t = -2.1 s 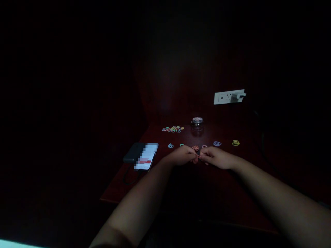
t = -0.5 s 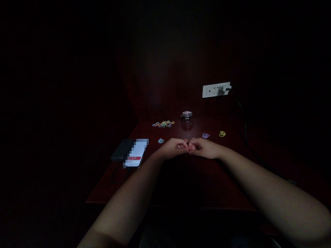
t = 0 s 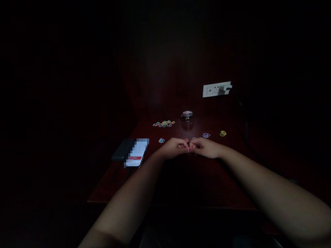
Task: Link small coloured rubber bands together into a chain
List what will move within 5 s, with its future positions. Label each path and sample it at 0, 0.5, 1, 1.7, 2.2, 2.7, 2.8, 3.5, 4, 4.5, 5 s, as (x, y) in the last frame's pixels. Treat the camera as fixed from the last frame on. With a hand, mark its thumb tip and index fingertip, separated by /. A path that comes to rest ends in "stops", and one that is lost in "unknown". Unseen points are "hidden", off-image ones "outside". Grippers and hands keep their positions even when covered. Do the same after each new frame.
pink rubber bands: (189, 150) (189, 150) (190, 151) (191, 150) (189, 149) (190, 149) (190, 149) (188, 144) (188, 144) (189, 146) (190, 147)
left hand: (190, 150)/(189, 151) (191, 151)/(189, 152) (191, 152)/(188, 152) (191, 152)/(190, 152) (191, 154)/(189, 153) (192, 154)/(188, 151) (192, 153)/(189, 151) (190, 142)/(190, 149) (189, 142)/(189, 149) (190, 148)/(189, 147) (191, 150)/(188, 147)

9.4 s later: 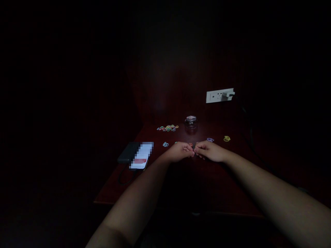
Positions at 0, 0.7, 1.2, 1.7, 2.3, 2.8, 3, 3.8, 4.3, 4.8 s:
left hand: (195, 155)/(193, 155) (194, 150)/(194, 155) (195, 149)/(192, 157) (196, 156)/(194, 156) (194, 148)/(193, 156) (194, 148)/(192, 156) (194, 148)/(192, 157) (194, 148)/(192, 155) (195, 149)/(192, 154) (196, 152)/(192, 155)

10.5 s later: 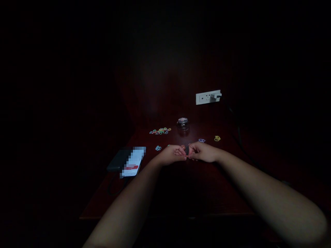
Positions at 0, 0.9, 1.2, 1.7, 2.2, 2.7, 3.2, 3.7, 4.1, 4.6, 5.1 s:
left hand: (188, 161)/(185, 157) (188, 162)/(187, 159) (188, 161)/(187, 159) (188, 163)/(187, 161) (188, 164)/(188, 162) (189, 166)/(188, 164) (189, 159)/(187, 159) (186, 156)/(185, 153) (186, 153)/(184, 152) stops

